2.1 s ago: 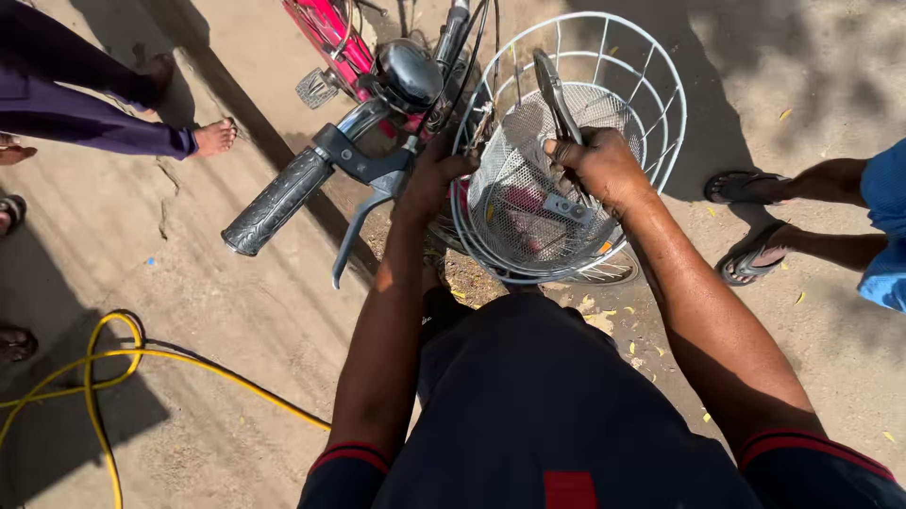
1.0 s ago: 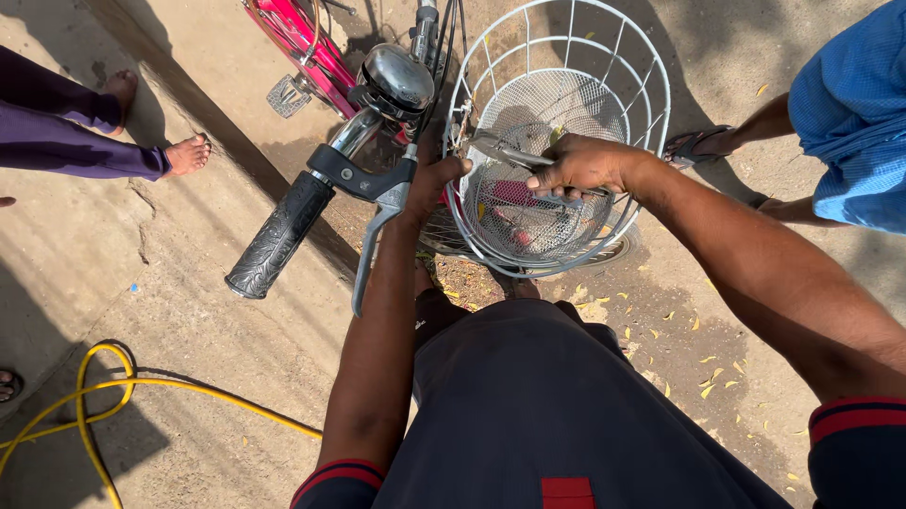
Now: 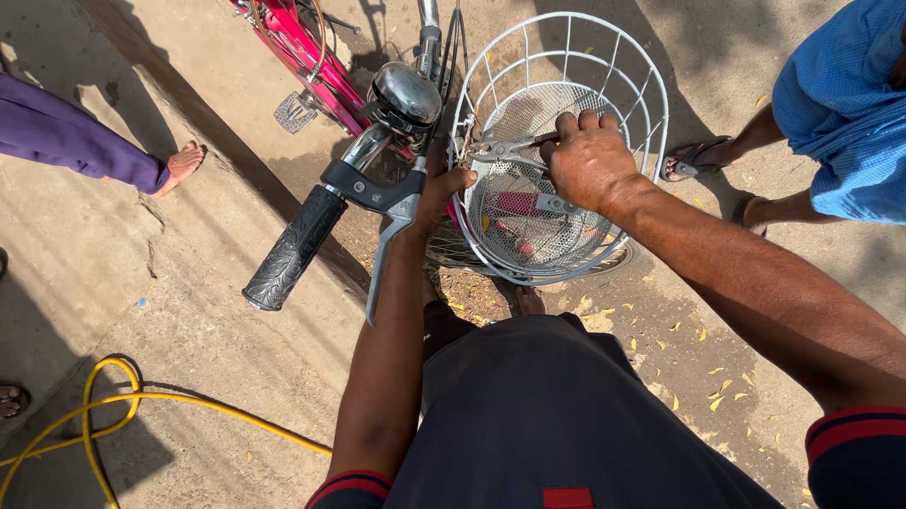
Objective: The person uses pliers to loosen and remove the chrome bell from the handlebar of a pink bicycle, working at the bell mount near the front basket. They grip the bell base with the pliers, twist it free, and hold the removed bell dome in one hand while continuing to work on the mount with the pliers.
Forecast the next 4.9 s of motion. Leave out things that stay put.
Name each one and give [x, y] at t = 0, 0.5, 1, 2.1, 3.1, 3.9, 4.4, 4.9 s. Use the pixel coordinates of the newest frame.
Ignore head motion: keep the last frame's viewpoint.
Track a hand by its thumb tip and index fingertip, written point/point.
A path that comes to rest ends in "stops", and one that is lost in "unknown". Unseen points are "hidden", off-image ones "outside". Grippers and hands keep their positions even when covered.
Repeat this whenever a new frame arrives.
metal pliers: [512, 148] [504, 160] [515, 172] [552, 194] [555, 195] [552, 198] [556, 205] [563, 197]
pink bicycle with white basket: [418, 141] [413, 151] [424, 166] [457, 189] [460, 190] [453, 192] stops
left hand: [475, 166]/[451, 116] [470, 174]/[444, 125] [483, 191]/[451, 138] [517, 219]/[488, 164] [525, 216]/[485, 160] [516, 221]/[481, 166] [521, 233]/[494, 173] [514, 229]/[491, 173]
right hand: [557, 179]/[552, 162] [558, 186]/[539, 162] [562, 199]/[547, 173] [601, 226]/[589, 202] [604, 224]/[582, 196] [601, 233]/[585, 199] [614, 235]/[597, 211] [612, 237]/[593, 215]

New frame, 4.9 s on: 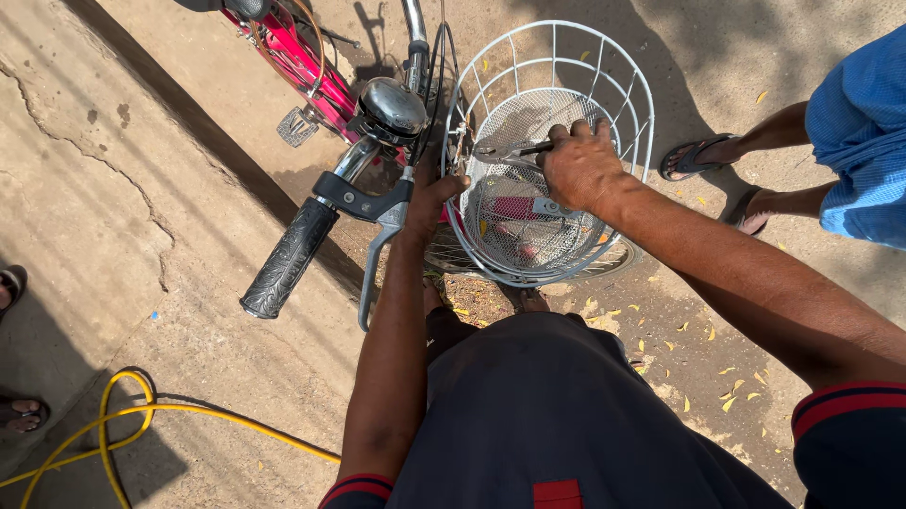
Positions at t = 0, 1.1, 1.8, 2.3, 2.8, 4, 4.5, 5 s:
metal pliers: [515, 153] [475, 146] [477, 140] [476, 145] [484, 157] hidden [500, 162] [495, 155]
pink bicycle with white basket: [408, 153] [369, 137] [369, 138] [373, 144] [356, 172] [255, 201] [318, 198] [319, 203]
left hand: [464, 178]/[445, 130] [429, 161]/[422, 119] [430, 159]/[426, 125] [438, 154]/[421, 112] [364, 202]/[365, 183] [265, 293]/[183, 234] [339, 232]/[200, 143] [348, 190]/[278, 113]
right hand: [561, 188]/[545, 170] [511, 184]/[503, 169] [527, 162]/[510, 136] [509, 185]/[518, 167] [511, 182]/[515, 170] [480, 144]/[491, 133] [523, 188]/[536, 175] [517, 184]/[531, 169]

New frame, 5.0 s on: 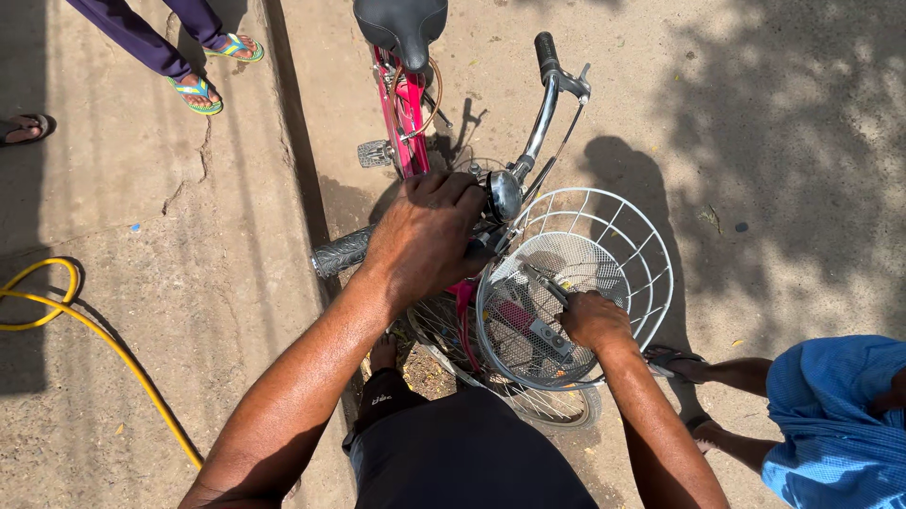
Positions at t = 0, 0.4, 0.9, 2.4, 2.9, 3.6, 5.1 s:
metal pliers: [552, 287] [556, 288] [568, 281] [663, 267] [634, 270] [623, 269] [602, 203]
pink bicycle with white basket: [460, 262] [469, 265] [472, 275] [495, 294] [507, 290] [510, 280] [519, 264]
chrome bicycle bell: [501, 195] [501, 195] [510, 201] [530, 217] [540, 218] hidden hidden
left hand: [484, 265]/[475, 196] [491, 264]/[473, 203] [505, 272]/[500, 192] [528, 296]/[505, 216] [535, 271]/[521, 220] [579, 237]/[560, 191] [565, 234]/[565, 193]
right hand: [559, 318]/[572, 312] [560, 319]/[572, 317] [568, 312]/[578, 309] [629, 301]/[647, 279] [614, 304]/[635, 283] [613, 306]/[640, 283] [574, 250]/[571, 233]

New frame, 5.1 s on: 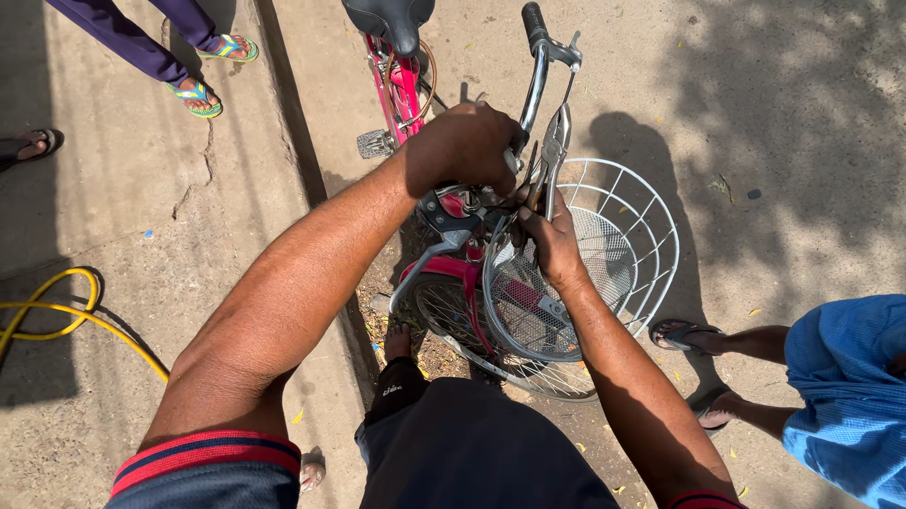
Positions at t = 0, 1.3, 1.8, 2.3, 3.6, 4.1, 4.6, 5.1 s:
metal pliers: [549, 163] [516, 234] [490, 252] [570, 241] [585, 257] [611, 262] [584, 255] [533, 248]
pink bicycle with white basket: [464, 226] [461, 195] [456, 203] [468, 203] [480, 214] [494, 214] stops
chrome bicycle bell: hidden [484, 130] [493, 141] [493, 141] [493, 141] [521, 147] stops
left hand: [505, 193]/[506, 152] [521, 106]/[504, 124] [501, 67]/[475, 113] [506, 58]/[487, 85] [533, 70]/[507, 86] [535, 99]/[517, 112] [536, 133]/[505, 125] [518, 115]/[493, 131]
right hand: [524, 211]/[523, 195] [502, 252]/[485, 246] [492, 278]/[482, 261] [548, 263]/[529, 252] [561, 272]/[540, 262] [598, 282]/[576, 276] [558, 270]/[536, 254] [528, 280]/[513, 269]

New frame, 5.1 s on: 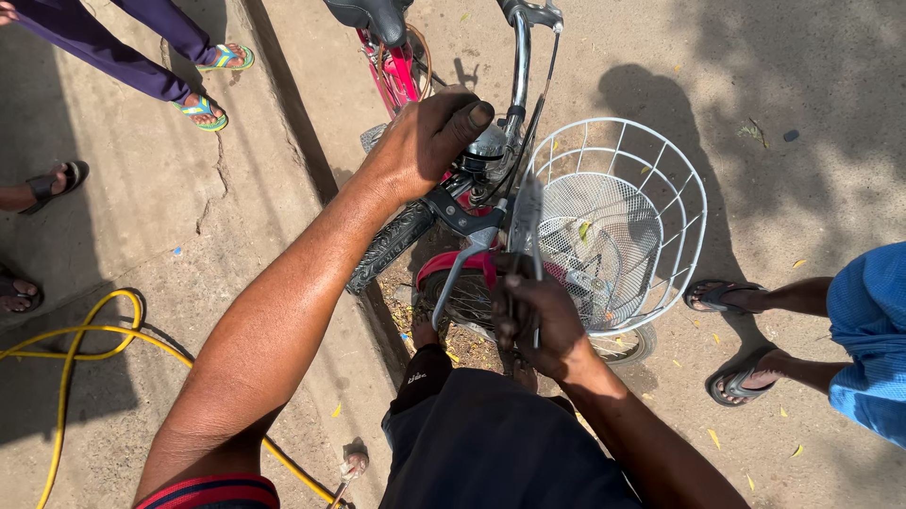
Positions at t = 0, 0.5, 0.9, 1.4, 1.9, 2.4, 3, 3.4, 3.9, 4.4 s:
metal pliers: [524, 247] [490, 276] [490, 269] [513, 264] [506, 266] [541, 245] [530, 263] [579, 290] [480, 297] [526, 287]
pink bicycle with white basket: [470, 212] [458, 211] [458, 202] [473, 212] [477, 214] [491, 213] [496, 211] [492, 217] [482, 223] [480, 228]
left hand: [480, 113]/[467, 127] [470, 103]/[454, 123] [462, 86]/[451, 111] [459, 215]/[453, 107] [472, 221]/[457, 95] [488, 215]/[473, 90] [490, 216]/[466, 92] [490, 218]/[471, 108] [457, 233]/[450, 122] [454, 237]/[444, 125]
right hand: [520, 283]/[505, 270] [496, 308]/[484, 289] [488, 310]/[480, 279] [493, 291]/[498, 271] [486, 295]/[499, 258] [523, 270]/[511, 259] [518, 303]/[509, 277] [569, 346]/[559, 309] [490, 345]/[484, 313] [513, 348]/[505, 301]

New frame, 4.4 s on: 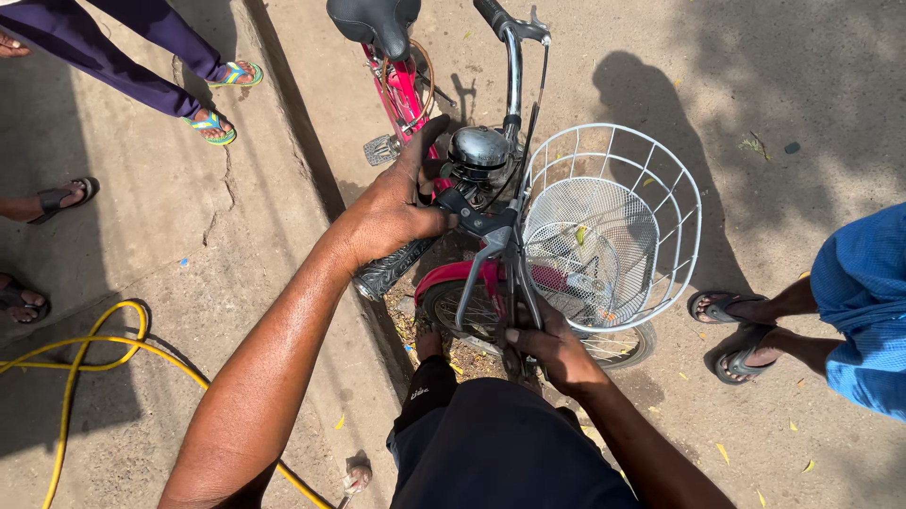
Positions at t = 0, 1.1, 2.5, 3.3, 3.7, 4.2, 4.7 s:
metal pliers: [520, 280] [572, 312] [594, 304] [789, 113] [671, 143] [573, 166] [573, 169]
pink bicycle with white basket: [473, 219] [489, 223] [504, 225] [490, 224] [494, 215] [502, 218] [509, 222]
left hand: [448, 227]/[438, 122] [482, 226]/[460, 162] [493, 227]/[464, 179] [478, 219]/[468, 196] [502, 224]/[468, 148] [512, 230]/[479, 172] [510, 235]/[481, 177]
right hand: [507, 339]/[500, 294] [565, 367]/[557, 319] [603, 362]/[585, 318] [714, 212]/[737, 143] [647, 221]/[678, 149] [648, 189]/[621, 116] [646, 171]/[636, 106]

